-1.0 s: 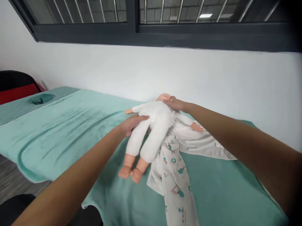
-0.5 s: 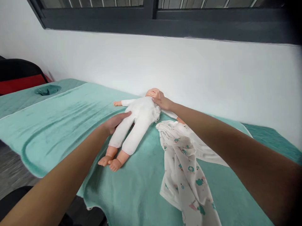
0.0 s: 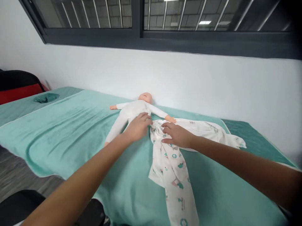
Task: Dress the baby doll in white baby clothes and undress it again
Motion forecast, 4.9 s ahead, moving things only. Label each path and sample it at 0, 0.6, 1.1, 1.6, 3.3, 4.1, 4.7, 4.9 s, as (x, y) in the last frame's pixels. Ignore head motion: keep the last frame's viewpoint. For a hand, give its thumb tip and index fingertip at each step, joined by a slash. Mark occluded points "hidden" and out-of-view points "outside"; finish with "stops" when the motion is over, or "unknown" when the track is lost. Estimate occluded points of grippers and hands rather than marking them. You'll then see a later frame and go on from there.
white baby pants with teal print: (170, 163) (181, 156) (215, 153) (218, 133) hidden hidden hidden hidden
white baby shirt: (208, 133) (208, 133) (208, 133) (208, 133) (208, 133) (196, 144) (193, 144) (193, 145)
left hand: (146, 128)/(153, 126) (185, 112)/(179, 113) outside/(284, 70) (235, 144)/(232, 127) unknown
right hand: (163, 140)/(165, 136) (223, 128)/(222, 133) (265, 123)/(247, 111) unknown

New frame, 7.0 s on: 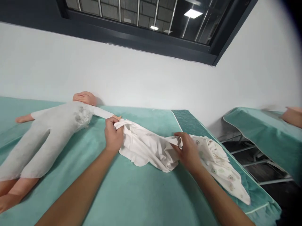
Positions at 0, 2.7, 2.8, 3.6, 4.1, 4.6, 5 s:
cream baby shirt with faint print: (217, 163) (210, 147) (186, 155) (159, 174) (153, 176) (152, 174) (150, 171)
left hand: (122, 123)/(118, 123) (141, 218)/(139, 191) (159, 193)/(150, 164) (156, 180)/(148, 156) (142, 175)/(140, 159) (136, 174)/(140, 160) (131, 171)/(137, 159)
right hand: (173, 141)/(174, 135) (205, 167)/(204, 151) (199, 177)/(194, 167) (163, 169)/(164, 172) (162, 176)/(161, 165) (160, 170)/(159, 172) (164, 163)/(165, 163)

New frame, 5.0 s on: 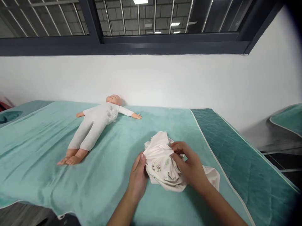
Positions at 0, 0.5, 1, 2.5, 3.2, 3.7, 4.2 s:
cream baby shirt with faint print: (159, 157) (153, 155) (152, 155) (172, 161) (172, 160) (173, 161) (185, 161)
cream baby pants with faint print: hidden hidden (181, 155) hidden (239, 159) (235, 158) (244, 166)
left hand: (144, 154)/(149, 147) (137, 151)/(144, 144) (133, 150)/(140, 142) (134, 150)/(139, 142) (134, 150)/(140, 142) (137, 150)/(140, 142) (169, 128)/(169, 131)
right hand: (173, 153)/(173, 153) (164, 165)/(167, 168) (201, 142)/(199, 138) unknown

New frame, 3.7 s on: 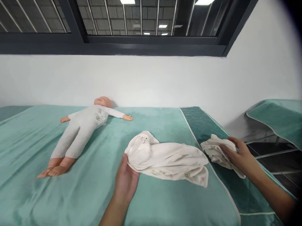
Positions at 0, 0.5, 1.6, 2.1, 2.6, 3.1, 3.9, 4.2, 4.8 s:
cream baby shirt with faint print: (164, 160) (174, 160) (159, 140) (163, 132) (160, 156) (156, 156) (155, 142) (154, 138) (154, 137)
cream baby pants with faint print: (219, 151) (225, 155) stops
left hand: (128, 153)/(132, 144) (157, 129)/(158, 132) (150, 120)/(154, 118) (128, 120)/(131, 121) (133, 127)/(127, 129) (143, 144)/(143, 139) (147, 129)/(141, 120) (146, 127)/(139, 119) (146, 127)/(141, 122)
right hand: (221, 144)/(225, 138) (165, 140)/(157, 120) (172, 125)/(168, 125) (210, 118)/(195, 114) (192, 121)/(186, 120) (162, 141)/(161, 137) (160, 128)/(167, 120) (159, 124)/(165, 117) (159, 125)/(164, 119)

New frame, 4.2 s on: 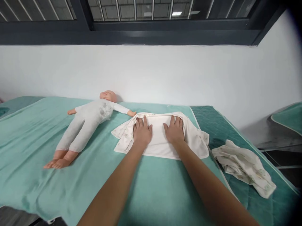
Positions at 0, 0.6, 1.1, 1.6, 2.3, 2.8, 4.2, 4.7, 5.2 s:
left hand: (151, 124)/(144, 115) (152, 124)/(146, 119) (151, 124)/(145, 117) (151, 124)/(144, 117) (150, 125)/(146, 120) (148, 125)/(150, 122) (152, 151)/(154, 151) (120, 132)/(120, 130) (115, 120)/(113, 117)
right hand: (166, 123)/(173, 115) (166, 123)/(172, 117) (165, 124)/(171, 118) (165, 123)/(171, 115) (166, 124)/(166, 120) (163, 125)/(161, 122) (155, 120)/(153, 120) (150, 119)/(151, 120) (149, 118)/(148, 117)

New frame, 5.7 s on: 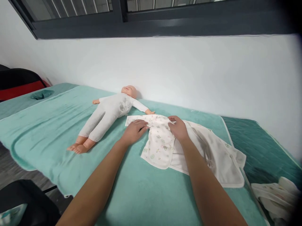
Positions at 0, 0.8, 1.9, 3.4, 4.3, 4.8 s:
cream baby shirt with faint print: (177, 148) (178, 147) (186, 147) (184, 145) (175, 145) (179, 144)
left hand: (147, 126)/(148, 128) (157, 152)/(158, 154) (147, 148)/(150, 143) (156, 123)/(157, 120) (157, 129)/(157, 120) (157, 128)/(156, 120)
right hand: (171, 123)/(169, 118) (171, 123)/(169, 120) (156, 127)/(154, 125) (158, 124)/(160, 117) (192, 139)/(186, 132) (240, 140)/(243, 144)

